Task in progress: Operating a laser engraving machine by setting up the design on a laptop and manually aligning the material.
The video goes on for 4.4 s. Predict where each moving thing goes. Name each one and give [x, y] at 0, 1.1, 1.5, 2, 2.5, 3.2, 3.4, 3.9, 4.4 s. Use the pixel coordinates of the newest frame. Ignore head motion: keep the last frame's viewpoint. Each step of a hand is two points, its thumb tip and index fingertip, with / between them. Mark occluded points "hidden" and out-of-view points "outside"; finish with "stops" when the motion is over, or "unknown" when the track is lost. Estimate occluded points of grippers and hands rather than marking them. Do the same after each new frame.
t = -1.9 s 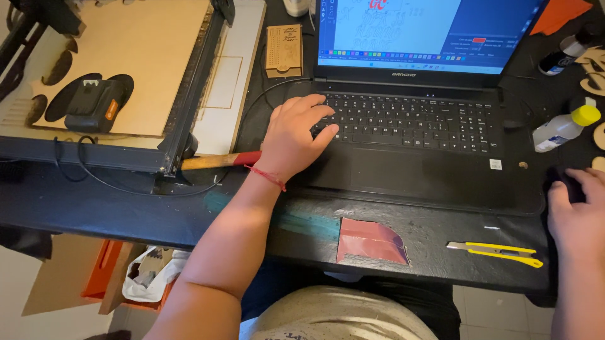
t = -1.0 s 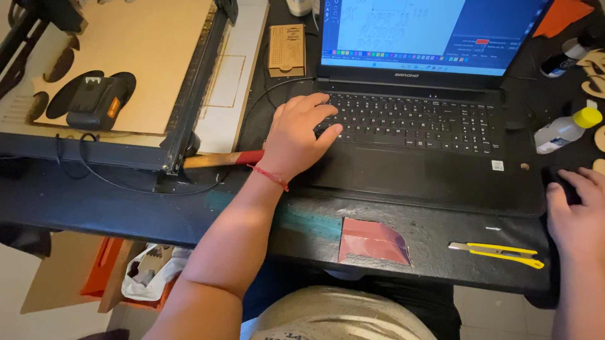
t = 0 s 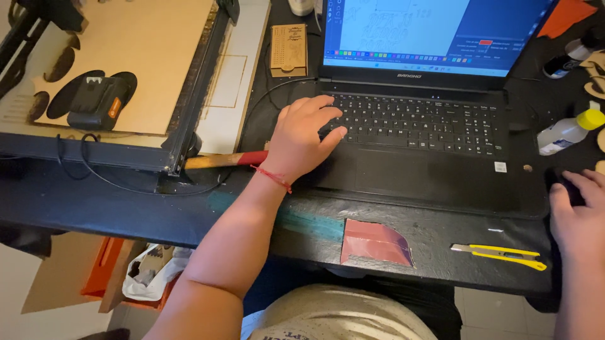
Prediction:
right hand: [558, 186]/[565, 173] [561, 185]/[578, 172] [562, 184]/[572, 173] [562, 183]/[573, 173] [567, 186]/[572, 176] [563, 187]/[570, 176] [563, 186]/[567, 175] [566, 187]/[569, 177] [569, 187]/[576, 176]

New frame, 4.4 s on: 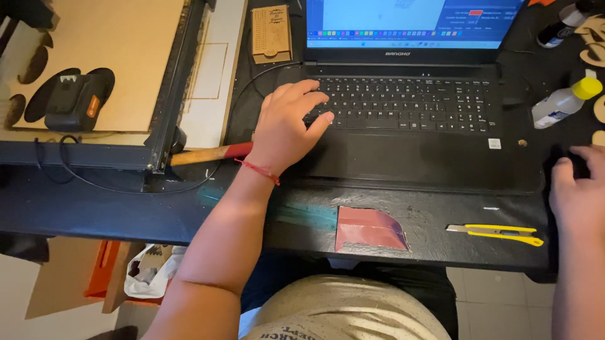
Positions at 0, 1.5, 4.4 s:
left hand: [328, 115]/[326, 102] [328, 116]/[326, 103] [350, 124]/[354, 126]

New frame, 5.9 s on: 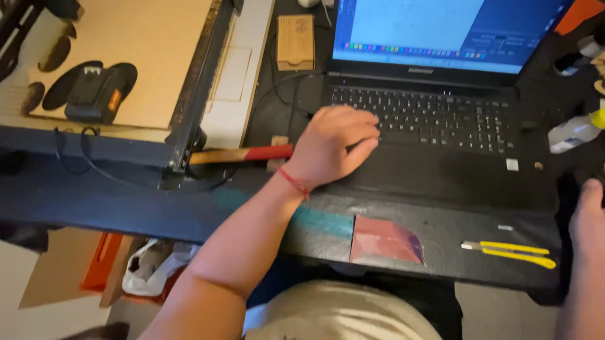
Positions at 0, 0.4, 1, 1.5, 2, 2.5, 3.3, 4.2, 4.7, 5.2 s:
translucent green ruler: [296, 216] [293, 227] [289, 243] [153, 238] [295, 98] [232, 87] [179, 84] [177, 88] [165, 92] [164, 88]
left hand: [373, 138]/[376, 139] [324, 162]/[332, 157] [232, 256]/[239, 235] [93, 244]/[99, 233] [122, 76]/[108, 88] [121, 61]/[123, 58] [126, 75]/[129, 80] unknown

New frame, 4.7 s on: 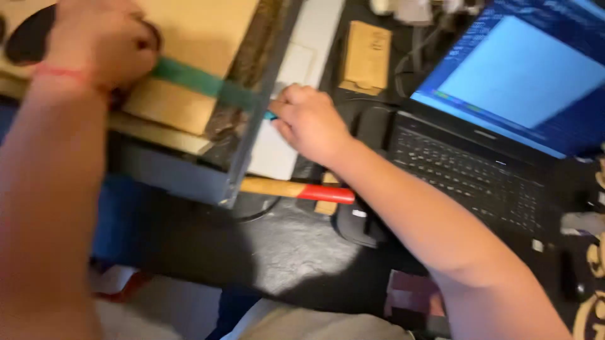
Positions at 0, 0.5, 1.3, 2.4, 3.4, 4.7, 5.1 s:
translucent green ruler: [210, 86] [211, 81] [209, 79] [212, 76] [241, 104] [280, 130] [280, 130]
black computer mouse: hidden [579, 275] [579, 275] hidden hidden outside outside
left hand: [145, 45]/[138, 49] [143, 45]/[157, 49] [143, 45]/[154, 44] [147, 37]/[154, 51] unknown
right hand: [276, 124]/[269, 109] [278, 122]/[270, 102] [278, 120]/[270, 101] [286, 110]/[283, 106] [304, 124]/[287, 118] [569, 278]/[589, 261] [568, 276]/[584, 259]

